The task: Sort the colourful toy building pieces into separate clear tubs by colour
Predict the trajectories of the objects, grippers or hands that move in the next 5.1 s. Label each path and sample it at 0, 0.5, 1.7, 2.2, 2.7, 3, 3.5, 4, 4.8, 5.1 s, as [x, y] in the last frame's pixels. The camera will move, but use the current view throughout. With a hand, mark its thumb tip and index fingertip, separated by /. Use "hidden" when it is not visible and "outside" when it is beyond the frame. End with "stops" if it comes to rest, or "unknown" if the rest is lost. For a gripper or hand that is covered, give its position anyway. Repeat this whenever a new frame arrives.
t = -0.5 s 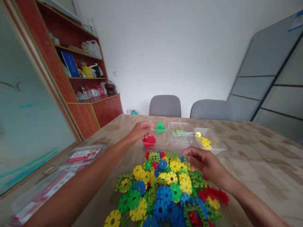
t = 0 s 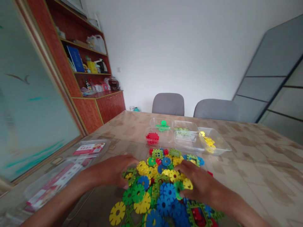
handful of green flower discs: hidden hidden [129, 195] [129, 193] [128, 191] [133, 191] [135, 196] [137, 190] [142, 179] [142, 180]
left hand: [127, 187]/[139, 169] [133, 191]/[140, 177] [120, 206]/[133, 191] [128, 198]/[134, 189] [128, 195]/[134, 191] [134, 198]/[137, 193] [137, 205]/[141, 197] [141, 198]/[143, 191] [144, 182]/[145, 180] [145, 183]/[145, 181]
right hand: [184, 192]/[175, 174] [182, 181]/[178, 177] [172, 204]/[171, 206] outside [146, 226]/[140, 217] [170, 211]/[167, 212] [169, 217]/[161, 222] outside outside/[151, 205] outside/[151, 201]

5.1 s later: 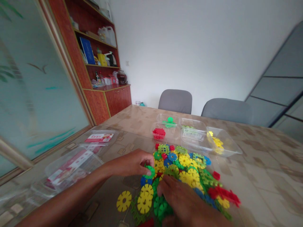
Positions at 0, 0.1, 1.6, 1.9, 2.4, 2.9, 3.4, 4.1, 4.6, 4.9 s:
handful of green flower discs: [150, 172] [150, 172] [167, 176] [168, 173] [166, 117] [169, 123] stops
bunch of olive green lattice squares: hidden hidden hidden hidden hidden [211, 213] [193, 222] [213, 204] [202, 186] [209, 207]
left hand: [152, 175]/[151, 173] [153, 175]/[152, 173] [166, 181]/[167, 177] [168, 174]/[164, 174] [169, 112]/[169, 112] [168, 141]/[169, 142] [169, 179]/[174, 166] [167, 174]/[172, 169] [163, 177]/[169, 170] [164, 205]/[173, 173]
right hand: outside/[156, 192] [168, 224]/[157, 196] [163, 189]/[166, 170] [165, 180]/[170, 165] [181, 153]/[181, 153] [197, 178]/[192, 174] [200, 218]/[191, 213] [206, 182]/[196, 183] [197, 168]/[194, 176] [197, 191]/[197, 199]

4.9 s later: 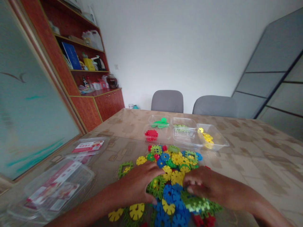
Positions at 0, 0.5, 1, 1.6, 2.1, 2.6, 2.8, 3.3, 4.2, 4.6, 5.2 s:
bunch of olive green lattice squares: [199, 202] [184, 215] [171, 184] [168, 184] [168, 183] [180, 158] [181, 160] [171, 166] [178, 135] [181, 120] [181, 124]
left hand: [157, 207]/[166, 174] [157, 192]/[163, 164] [163, 197]/[168, 169] [169, 203]/[170, 170] [168, 199]/[171, 168] [181, 166]/[183, 144] [181, 176]/[184, 146] [175, 184]/[179, 157] [183, 142]/[182, 133] [187, 119]/[186, 115] [163, 141]/[168, 140]
right hand: [187, 189]/[188, 196] outside/[182, 209] [178, 178]/[177, 180] [175, 186]/[171, 169] [176, 182]/[173, 166] [184, 156]/[182, 156] [183, 163]/[183, 157] [179, 168]/[173, 166] [193, 149]/[187, 136] [203, 142]/[198, 133] [194, 132]/[189, 132]

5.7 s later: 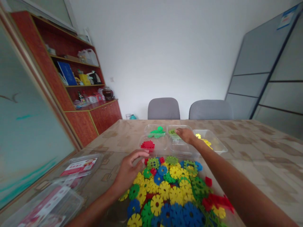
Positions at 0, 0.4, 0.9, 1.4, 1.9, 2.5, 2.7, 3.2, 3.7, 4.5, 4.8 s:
bunch of yellow flower discs: hidden outside outside [142, 215] [149, 203] [148, 214] [148, 214] [165, 202] [167, 210] [161, 196] [161, 199]
left hand: [144, 159]/[149, 157] [151, 172]/[156, 171] [142, 220]/[153, 198] unknown
right hand: [174, 131]/[174, 127] [194, 167]/[187, 164] [190, 189]/[186, 187] [186, 188]/[183, 182] [181, 171]/[184, 176] [183, 186]/[181, 182] [188, 193]/[183, 182] [177, 200]/[173, 195] [179, 211]/[171, 199] [171, 187]/[176, 187] [170, 193]/[171, 190]

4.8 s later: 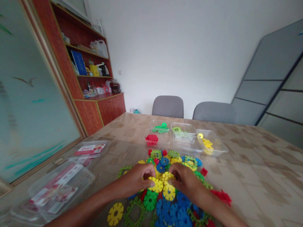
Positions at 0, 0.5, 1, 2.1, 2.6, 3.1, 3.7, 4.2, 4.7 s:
bunch of yellow flower discs: [163, 185] [165, 188] [167, 179] [214, 140] [207, 145] stops
bunch of olive green square frames: [135, 212] [135, 212] [135, 212] [135, 212] [135, 212] [135, 212] [135, 212] [136, 213] [141, 206]
left hand: [151, 183]/[152, 180] [156, 187]/[158, 181] [157, 180]/[158, 175] [157, 170]/[157, 170] [141, 167]/[144, 164] [121, 176]/[131, 164] [154, 218]/[166, 191] [132, 220]/[142, 203] [137, 218]/[143, 209]
right hand: [171, 181]/[172, 179] [167, 176]/[167, 178] [171, 173]/[172, 171] [215, 137]/[216, 138] [214, 145]/[211, 145] [209, 151]/[205, 148] [199, 211]/[184, 182] [195, 203]/[182, 180] [189, 186]/[188, 193]

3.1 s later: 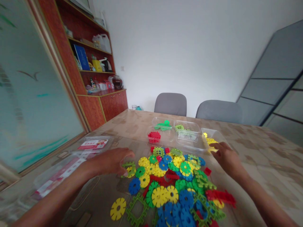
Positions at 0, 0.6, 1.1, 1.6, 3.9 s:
bunch of olive green square frames: [137, 209] [137, 209] [139, 209] [145, 203] [179, 183]
left hand: [124, 172]/[133, 160] [157, 215]/[169, 189] [135, 216]/[144, 199] [139, 214]/[145, 205] [174, 196]/[184, 170]
right hand: [214, 150]/[209, 147] [202, 210]/[187, 180] [198, 202]/[184, 178] [193, 185]/[191, 192] [183, 223]/outside

